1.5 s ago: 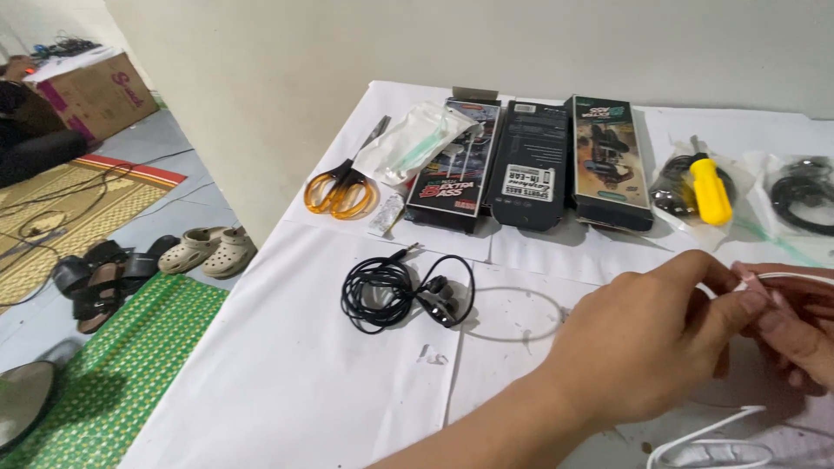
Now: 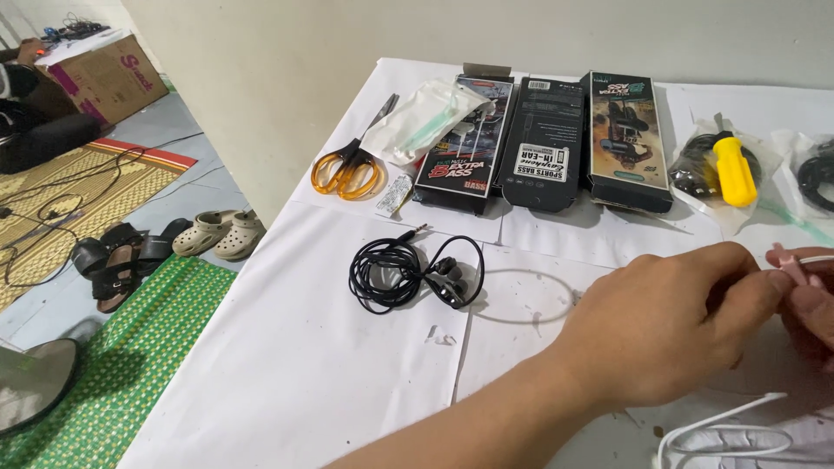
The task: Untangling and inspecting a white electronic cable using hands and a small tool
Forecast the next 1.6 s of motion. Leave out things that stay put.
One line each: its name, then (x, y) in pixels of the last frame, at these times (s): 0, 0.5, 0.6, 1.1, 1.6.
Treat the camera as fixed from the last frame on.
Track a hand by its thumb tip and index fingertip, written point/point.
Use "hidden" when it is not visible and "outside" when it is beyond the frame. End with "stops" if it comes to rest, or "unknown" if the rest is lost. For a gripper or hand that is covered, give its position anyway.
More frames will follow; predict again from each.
white cable: (816, 259) (803, 271) (800, 273) (823, 266) (815, 267)
small pink tool: (791, 268) (803, 281) (805, 284) (818, 298) (801, 267)
left hand: (776, 282)/(742, 332) (774, 294)/(738, 344) (773, 291)/(733, 344) (779, 288)/(756, 321) (772, 279)/(744, 311)

